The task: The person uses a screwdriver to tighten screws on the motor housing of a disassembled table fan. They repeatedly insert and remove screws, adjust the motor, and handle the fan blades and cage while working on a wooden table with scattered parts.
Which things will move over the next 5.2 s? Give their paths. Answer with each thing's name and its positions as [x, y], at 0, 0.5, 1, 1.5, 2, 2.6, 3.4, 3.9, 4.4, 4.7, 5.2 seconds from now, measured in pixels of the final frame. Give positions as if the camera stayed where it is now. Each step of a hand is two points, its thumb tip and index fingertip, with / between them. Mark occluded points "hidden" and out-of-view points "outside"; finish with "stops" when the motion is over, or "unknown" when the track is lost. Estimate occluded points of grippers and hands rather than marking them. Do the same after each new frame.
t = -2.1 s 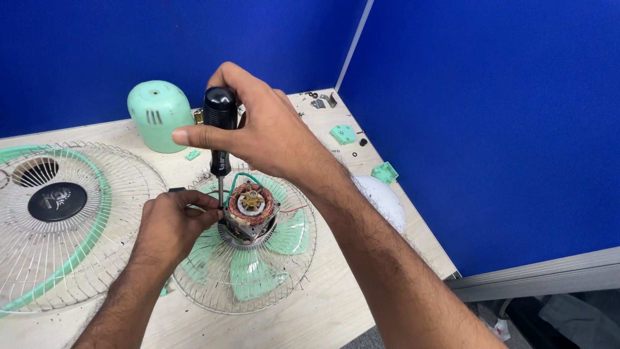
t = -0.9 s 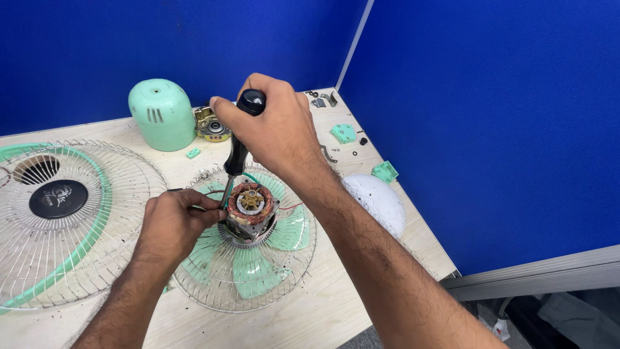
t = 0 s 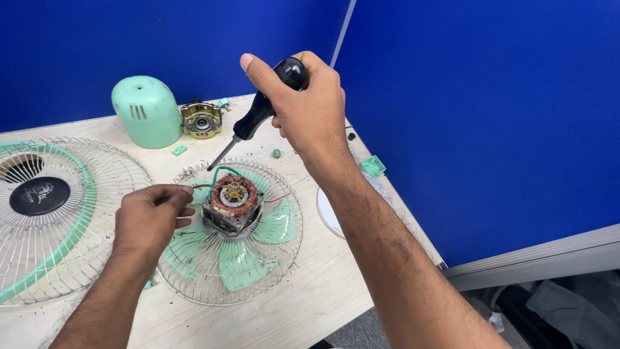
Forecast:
black-handled screwdriver: [254, 116] [298, 144] [320, 156] [339, 149] [320, 151] [322, 153] [324, 169] [341, 166] [350, 163] [348, 156] [331, 156]
curved metal bracket strip: [317, 148] [317, 148] [317, 148] [317, 148] [317, 148] [317, 148] [317, 149] [342, 145] [334, 149] [329, 144] [311, 141]
left hand: [188, 194]/[190, 195] [189, 155]/[188, 156] [246, 154]/[246, 148] [266, 145]/[267, 139] [261, 146]/[262, 141] [269, 146]/[270, 142] [319, 212]/[315, 219] [321, 222]/[314, 229] [302, 208]/[300, 201] [267, 216]/[262, 205] [273, 290]/[257, 307]
right hand: [248, 62]/[277, 91] [320, 143]/[314, 152] [327, 163]/[316, 168] [340, 158]/[330, 162] [324, 163]/[320, 163] [326, 166]/[327, 165] [328, 177]/[332, 177] [337, 170]/[344, 169] [358, 168]/[359, 171] [350, 163]/[350, 170] [337, 162]/[322, 169]

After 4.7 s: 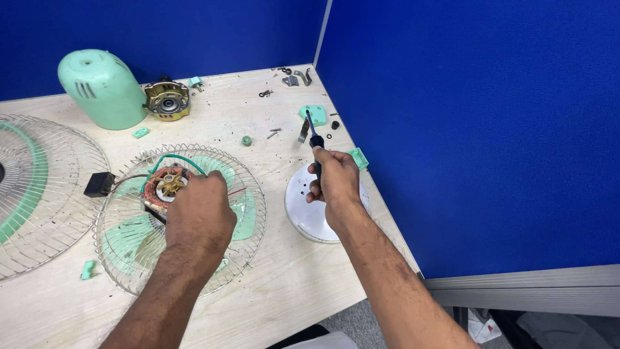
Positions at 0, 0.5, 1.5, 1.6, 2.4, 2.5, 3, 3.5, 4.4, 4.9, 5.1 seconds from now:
black-handled screwdriver: [317, 144] [296, 144] [117, 103] [104, 104] [207, 107] [214, 107] [245, 142] [236, 155] [242, 164] [261, 163] [275, 167]
fan motor with green blades and wire cage: [167, 196] [167, 196] [167, 196] [167, 196] [167, 196] [167, 196] [167, 196] [187, 197] [192, 200] stops
mint green plastic motor cover: [102, 89] [102, 89] [80, 87] [59, 87] [53, 96] stops
curved metal bracket strip: [304, 130] [289, 127] stops
left hand: [222, 205]/[219, 194] [226, 282]/[208, 300] [94, 228]/[95, 247] [101, 221]/[101, 242] [136, 232]/[132, 239] [143, 228]/[134, 228] [204, 237]/[145, 180] [210, 229]/[153, 187] [205, 229]/[155, 183] [187, 225]/[151, 193] [129, 224]/[116, 220]
right hand: [317, 153]/[319, 160] [301, 151]/[287, 158] [129, 125]/[131, 104] [126, 128]/[123, 107] [221, 123]/[223, 110] [225, 128]/[228, 121] [243, 187]/[244, 176] [238, 203]/[237, 191] [240, 213]/[241, 200] [255, 206]/[258, 197] [269, 204]/[272, 201]

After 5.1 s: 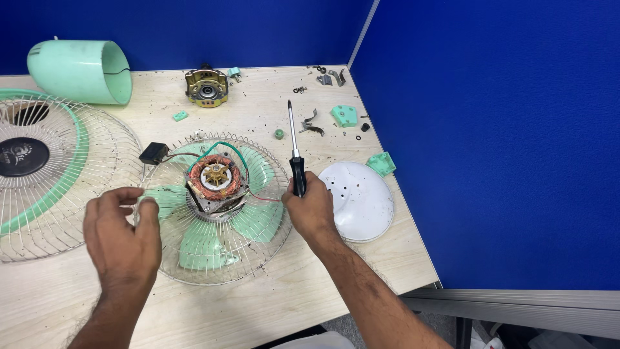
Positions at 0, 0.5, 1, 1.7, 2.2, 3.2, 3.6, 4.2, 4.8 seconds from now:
black-handled screwdriver: [296, 160] [297, 169] [317, 171] [330, 146] [347, 142] [350, 141] [351, 144] [347, 134] [323, 145]
curved metal bracket strip: [310, 123] [310, 123] [310, 123] [310, 123] [307, 120] [269, 93] stops
long silver screw: hidden hidden hidden hidden hidden [306, 127] [305, 131] [312, 98] [266, 105]
left hand: [152, 203]/[139, 198] [149, 177]/[135, 191] [157, 111]/[140, 101] [278, 126]/[277, 122] [299, 137]/[303, 122] [304, 131]/[294, 129] [300, 131]/[292, 128] [307, 104]/[302, 106] [260, 109]/[264, 100]
right hand: [287, 196]/[290, 193] [291, 205]/[293, 202] [309, 200]/[311, 202] [326, 158]/[324, 165] [343, 155]/[341, 159] [345, 155]/[343, 159] [347, 160]/[344, 161] [348, 153]/[348, 151] [329, 165]/[329, 157]

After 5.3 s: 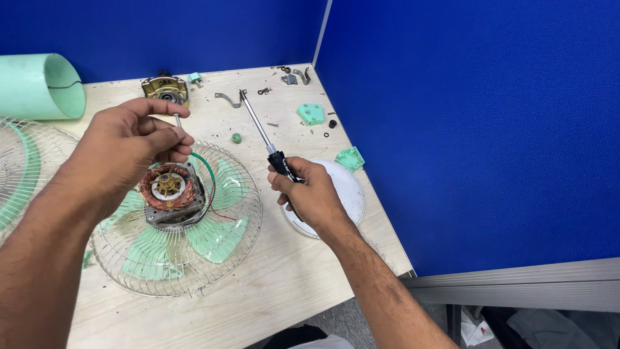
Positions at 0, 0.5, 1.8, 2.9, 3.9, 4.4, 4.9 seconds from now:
black-handled screwdriver: [274, 155] [253, 177] [238, 177] [240, 174] [236, 170] [235, 159] [235, 159]
long silver screw: [178, 122] [195, 184] [162, 147] [189, 156] hidden hidden hidden
left hand: [177, 130]/[186, 119] [195, 191]/[193, 180] [151, 143]/[151, 135] [186, 153]/[186, 145] [106, 165]/[122, 168] [145, 169]/[147, 196] [147, 172]/[152, 189]
right hand: [270, 177]/[272, 175] [250, 194]/[250, 199] [217, 200]/[227, 201] [212, 202]/[235, 192] [210, 187]/[222, 193] [206, 180]/[223, 179] [204, 181]/[226, 178]

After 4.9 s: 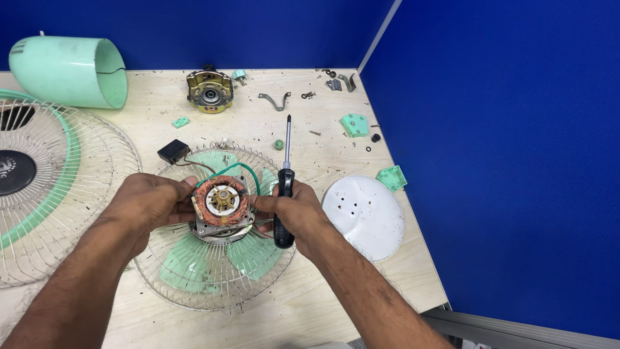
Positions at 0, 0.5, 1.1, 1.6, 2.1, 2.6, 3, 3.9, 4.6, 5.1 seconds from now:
black-handled screwdriver: [286, 177] [285, 178] [287, 178] [288, 181] [313, 177] [327, 181] [330, 174] [320, 139] [312, 130] [307, 103]
brass motor end cap: [209, 91] [209, 91] [209, 91] [209, 91] [209, 91] [209, 91] [209, 91] [209, 91] [225, 105] [222, 86]
left hand: [193, 180]/[194, 197] [191, 184]/[194, 198] [190, 186]/[192, 201] [187, 184]/[190, 203] [137, 159]/[152, 163] [226, 163]/[227, 153] [273, 174]/[268, 162] [223, 127]/[221, 127] [221, 88]/[205, 79] [173, 69]/[192, 59]
right hand: [252, 198]/[274, 196] [251, 200]/[273, 197] [251, 200]/[274, 198] [254, 202]/[274, 199] [288, 193]/[294, 193] [296, 190]/[294, 193] [294, 189]/[290, 185] [312, 158]/[314, 157] [295, 139]/[296, 140] [264, 141]/[286, 86]

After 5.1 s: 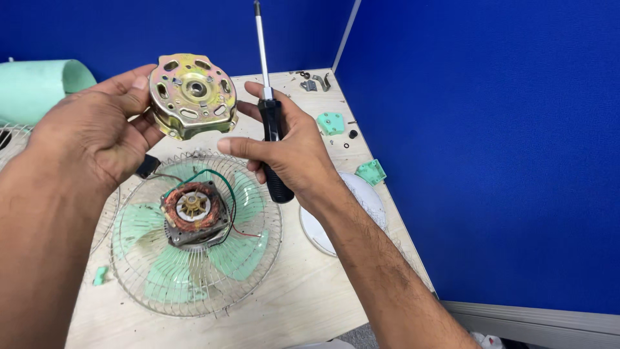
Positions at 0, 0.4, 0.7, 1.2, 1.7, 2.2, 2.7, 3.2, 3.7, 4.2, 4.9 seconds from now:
black-handled screwdriver: [269, 105] [238, 152] [241, 176] [243, 181] [239, 184] [237, 185] [226, 173] [277, 170] [232, 203] [183, 234] [190, 226]
fan motor with green blades and wire cage: [196, 216] [196, 216] [196, 216] [196, 216] [196, 216] [196, 216] [196, 216] [196, 216] [206, 213] [210, 208] [212, 204]
brass motor end cap: [193, 95] [191, 162] [199, 186] [206, 193] [203, 196] [200, 198] [186, 189] [113, 192] [115, 224] [136, 230] [127, 240]
left hand: [138, 83]/[158, 71] [139, 156]/[167, 147] [137, 209]/[165, 177] [147, 233]/[171, 184] [167, 230]/[167, 192] [196, 248]/[167, 188] [207, 240]/[149, 166] [124, 208]/[123, 202] [150, 247]/[77, 236] [166, 259]/[92, 236] [148, 264]/[99, 240]
right hand: [227, 146]/[250, 91] [200, 211]/[217, 136] [213, 228]/[224, 165] [221, 231]/[228, 171] [219, 233]/[225, 172] [215, 237]/[222, 173] [205, 230]/[210, 161] [232, 183]/[254, 175] [208, 229]/[215, 226] [185, 247]/[188, 234] [192, 244]/[198, 236]

